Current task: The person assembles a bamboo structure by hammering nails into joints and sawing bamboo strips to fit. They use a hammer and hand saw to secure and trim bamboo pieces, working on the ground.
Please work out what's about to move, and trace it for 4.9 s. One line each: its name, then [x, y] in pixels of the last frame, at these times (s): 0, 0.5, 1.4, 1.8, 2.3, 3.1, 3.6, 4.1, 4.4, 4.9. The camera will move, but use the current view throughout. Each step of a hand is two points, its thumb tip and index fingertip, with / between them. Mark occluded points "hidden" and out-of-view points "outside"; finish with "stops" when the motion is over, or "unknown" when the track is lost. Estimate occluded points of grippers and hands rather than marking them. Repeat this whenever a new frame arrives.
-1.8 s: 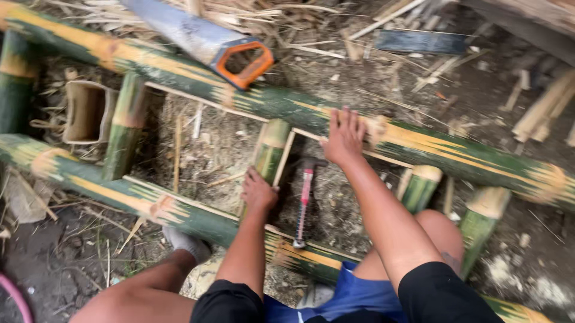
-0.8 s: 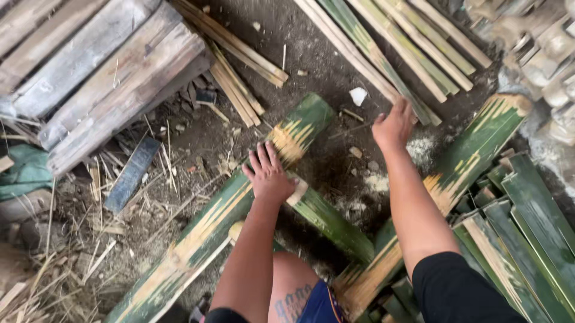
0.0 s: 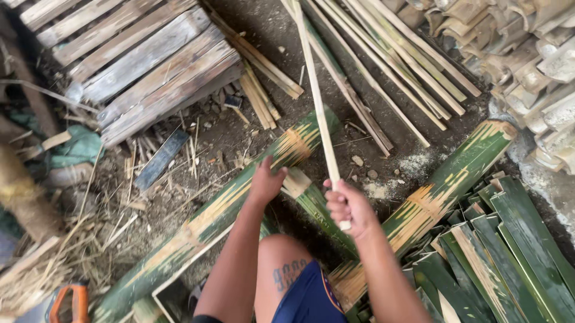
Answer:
hand saw with orange and black handle: [56, 307] [56, 307] [56, 307] [56, 307] [56, 307] [56, 307] [56, 307] [5, 300] [28, 299] [35, 305]
long thin bamboo strip: [316, 94] [230, 190] outside outside outside outside outside outside outside outside
left hand: [286, 169]/[271, 154] [206, 268]/[199, 259] outside outside outside outside outside outside outside outside
right hand: [337, 182]/[324, 187] [240, 254]/[234, 239] outside outside outside outside outside [37, 318]/[7, 311] [55, 316]/[66, 294] outside

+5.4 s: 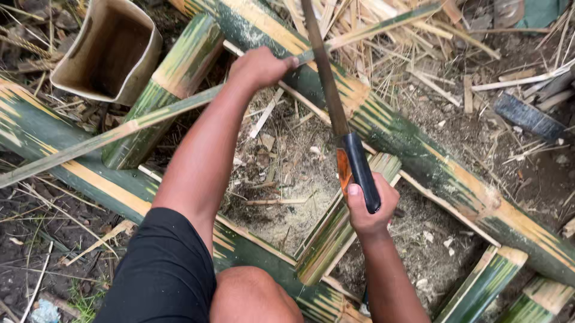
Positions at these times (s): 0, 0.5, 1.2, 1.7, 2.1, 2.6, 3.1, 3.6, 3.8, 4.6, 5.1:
hand saw with orange and black handle: [336, 108] [317, 110] [319, 130] [320, 124] [331, 82] [312, 100] [314, 95] [317, 113] [321, 131] [311, 94] [310, 54]
long thin bamboo strip: [216, 92] [207, 104] [201, 101] [207, 104] [204, 98] [194, 104] [195, 109] [187, 107] [188, 108] [190, 111] [186, 107]
left hand: [297, 61]/[272, 82] [292, 68]/[266, 87] [287, 57]/[265, 82] [288, 60]/[265, 80] [288, 58]/[265, 77] [290, 50]/[275, 77] [293, 55]/[272, 81] stops
right hand: [354, 185]/[354, 181] [344, 197]/[346, 200] [359, 224]/[354, 207] [357, 211]/[349, 210] [347, 172]/[349, 173] [329, 186]/[334, 184] [328, 177]/[333, 178] [337, 202]/[340, 202] [341, 217]/[343, 206] [327, 176]/[332, 181] [332, 146]/[337, 145]

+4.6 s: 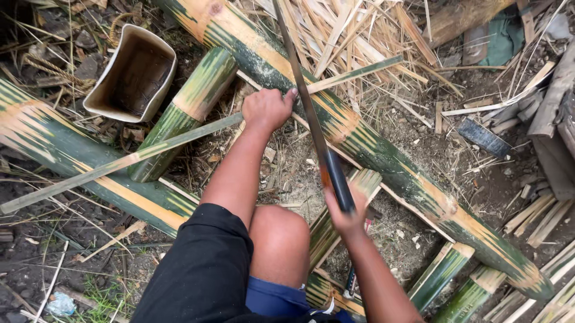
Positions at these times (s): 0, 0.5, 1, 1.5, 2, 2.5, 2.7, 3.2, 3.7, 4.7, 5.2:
hand saw with orange and black handle: [312, 121] [314, 90] [332, 143] [313, 149] [323, 166] [321, 165] [298, 93] [303, 92] [304, 88] [294, 176] [297, 171]
long thin bamboo strip: [202, 131] [198, 127] [138, 170] [143, 165] [161, 148] [162, 145] [162, 148] [164, 149] [162, 150] [136, 169] [141, 160]
left hand: [295, 88]/[276, 105] [296, 88]/[275, 105] [222, 116]/[204, 122] [292, 85]/[273, 100] [292, 80]/[273, 101] [289, 75]/[272, 103] [289, 78]/[274, 102] [292, 76]/[277, 95] [293, 79]/[278, 99] [229, 134]/[230, 124] [244, 81]/[248, 95]
right hand: [324, 192]/[328, 197] [329, 167]/[334, 166] [346, 222]/[349, 222] [325, 227]/[327, 227] [343, 251]/[345, 239] [341, 237]/[343, 219] [314, 164]/[316, 161] [321, 159]/[323, 159] [314, 149]/[319, 154] [309, 253]/[313, 253] [311, 247]/[313, 249]

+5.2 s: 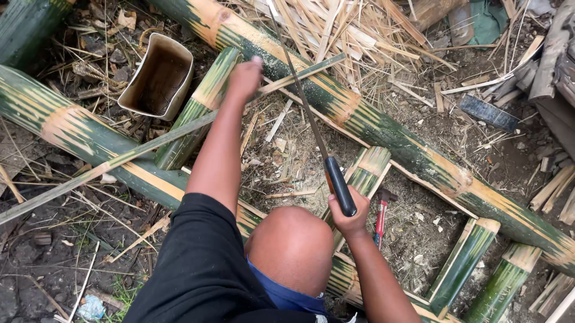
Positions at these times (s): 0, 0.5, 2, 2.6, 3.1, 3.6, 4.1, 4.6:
hand saw with orange and black handle: [313, 126] [317, 119] [302, 57] [329, 118] [328, 118] [324, 112] [321, 97] [324, 100]
long thin bamboo strip: [171, 136] [184, 122] [193, 124] [178, 131] [213, 112] [230, 105] [234, 99] [238, 101]
left hand: [258, 59]/[262, 75] [297, 68]/[280, 87] [297, 72]/[281, 93] [239, 110]/[241, 103] [293, 86]/[277, 89] [298, 84]/[283, 90] stops
right hand: [332, 196]/[334, 198] [333, 191]/[334, 189] [323, 133]/[326, 128] [345, 202]/[346, 205] [346, 193]/[349, 192] [346, 180]/[348, 180] [346, 174]/[349, 176] [344, 168]/[348, 171]

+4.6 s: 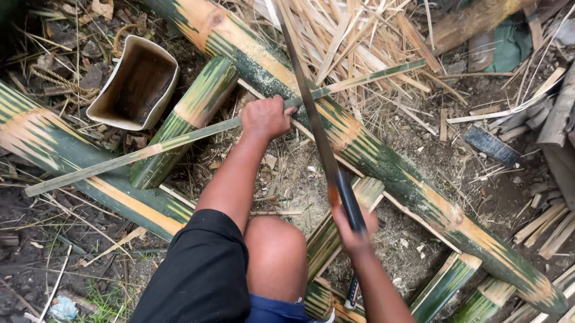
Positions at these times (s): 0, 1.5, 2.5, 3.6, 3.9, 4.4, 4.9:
hand saw with orange and black handle: [318, 135] [331, 184] [392, 181] stops
claw hammer with red and black handle: [352, 289] [352, 289] [352, 289] [376, 251] [409, 262] [229, 196] [205, 185]
long thin bamboo strip: [225, 126] [223, 124] [245, 213] [80, 245] stops
short green bamboo strip: hidden hidden hidden [318, 246] [249, 196] [109, 174] [117, 179]
left hand: [292, 110]/[275, 113] [293, 111]/[277, 113] [270, 245]/[254, 245] [311, 256]/[314, 246] [243, 210]/[242, 195] [100, 184]/[95, 169] [136, 124]/[138, 111]
right hand: [333, 208]/[337, 210] [354, 272]/[356, 266] [325, 202]/[331, 191] [369, 263]/[380, 261] [390, 263]/[392, 267] [226, 213]/[231, 206] [199, 204]/[205, 196]

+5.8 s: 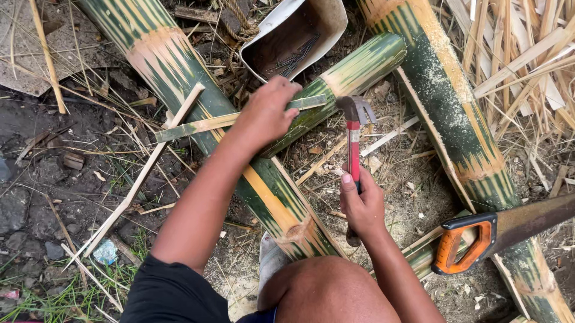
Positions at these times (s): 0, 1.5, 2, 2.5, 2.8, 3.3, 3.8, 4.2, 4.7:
claw hammer with red and black handle: [353, 161] [354, 157] [369, 164] [361, 154] [355, 152] [361, 180] [332, 183] [250, 201] [205, 148]
short green bamboo strip: [241, 118] [260, 115] [261, 114] [260, 117] [259, 115] [274, 108] stops
left hand: [297, 112]/[301, 88] [316, 102]/[328, 90] [326, 104]/[327, 83] [322, 104]/[323, 82] [321, 103]/[322, 83] [287, 50]/[291, 49] [285, 52]/[288, 50] [239, 102]/[251, 97] [252, 128]/[265, 125]
right hand: [346, 176]/[343, 166] [339, 168]/[340, 164] [349, 180]/[346, 180] [347, 176]/[345, 179] [341, 163]/[342, 170] [346, 189]/[343, 197] [337, 187]/[340, 195] [291, 177]/[306, 144] [263, 153]/[265, 145]

